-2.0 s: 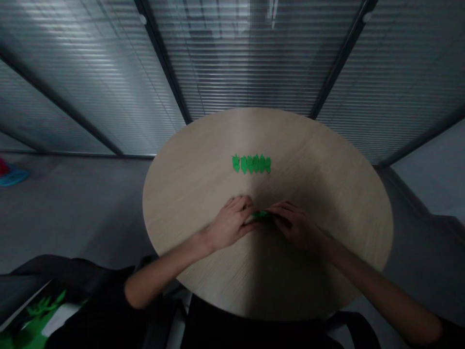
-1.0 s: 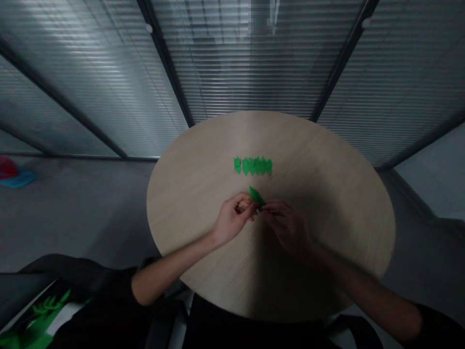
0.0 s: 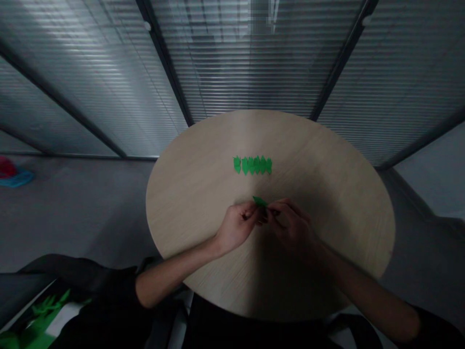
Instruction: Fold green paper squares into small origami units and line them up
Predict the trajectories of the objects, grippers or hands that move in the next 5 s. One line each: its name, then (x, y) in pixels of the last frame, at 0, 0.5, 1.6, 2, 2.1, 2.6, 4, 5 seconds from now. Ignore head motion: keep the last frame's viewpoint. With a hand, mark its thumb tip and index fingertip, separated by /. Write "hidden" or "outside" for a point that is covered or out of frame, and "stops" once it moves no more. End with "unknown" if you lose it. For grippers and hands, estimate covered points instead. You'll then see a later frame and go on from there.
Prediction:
left hand: (262, 210)/(261, 222) (267, 207)/(267, 219) (267, 209)/(266, 221) (262, 212)/(257, 221) (261, 211)/(256, 221) (265, 220)/(257, 222) (264, 214)/(260, 227) (265, 206)/(263, 216)

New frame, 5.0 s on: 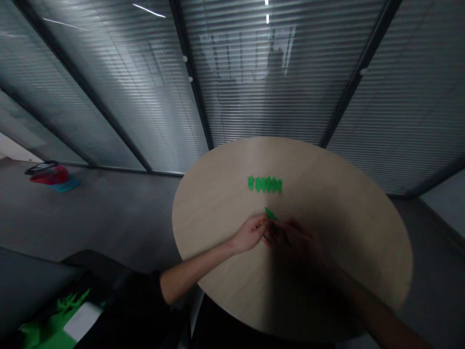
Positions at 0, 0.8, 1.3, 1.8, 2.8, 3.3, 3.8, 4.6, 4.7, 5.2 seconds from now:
folded green origami paper: (271, 216) (276, 224) (276, 222) (274, 221) (273, 222) (275, 226) (276, 228) (276, 227) (276, 227) (275, 223)
left hand: (277, 220)/(274, 231) (277, 224)/(276, 232) (276, 223)/(273, 223) (275, 223)/(271, 223) (272, 224)/(271, 223) (271, 226)/(274, 228) (270, 229)/(273, 230) (273, 229)/(272, 230) (274, 229)/(271, 229) (280, 231)/(271, 225)

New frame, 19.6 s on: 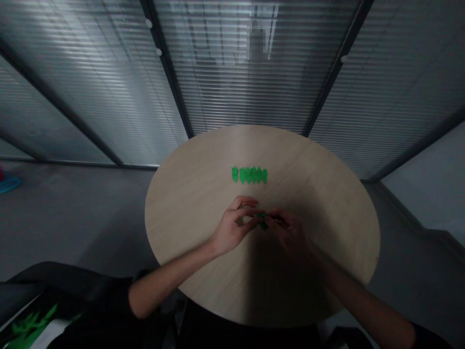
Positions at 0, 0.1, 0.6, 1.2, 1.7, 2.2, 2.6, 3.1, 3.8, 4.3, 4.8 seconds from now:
left hand: (261, 220)/(264, 215) (261, 220)/(265, 215) (261, 218)/(262, 215) (263, 217)/(260, 220) (261, 218)/(259, 222) (263, 219)/(260, 221) (261, 218)/(259, 223) (265, 219)/(261, 223) (261, 215)/(257, 219) (264, 219)/(257, 223) (259, 212)/(256, 212)
right hand: (264, 218)/(262, 220) (264, 217)/(263, 220) (264, 217)/(263, 220) (263, 218)/(263, 220) (263, 218)/(263, 221) (264, 218)/(265, 220) (262, 217)/(263, 222) (264, 214)/(265, 219) (263, 217)/(267, 222) (263, 218)/(265, 231) (264, 216)/(260, 223)

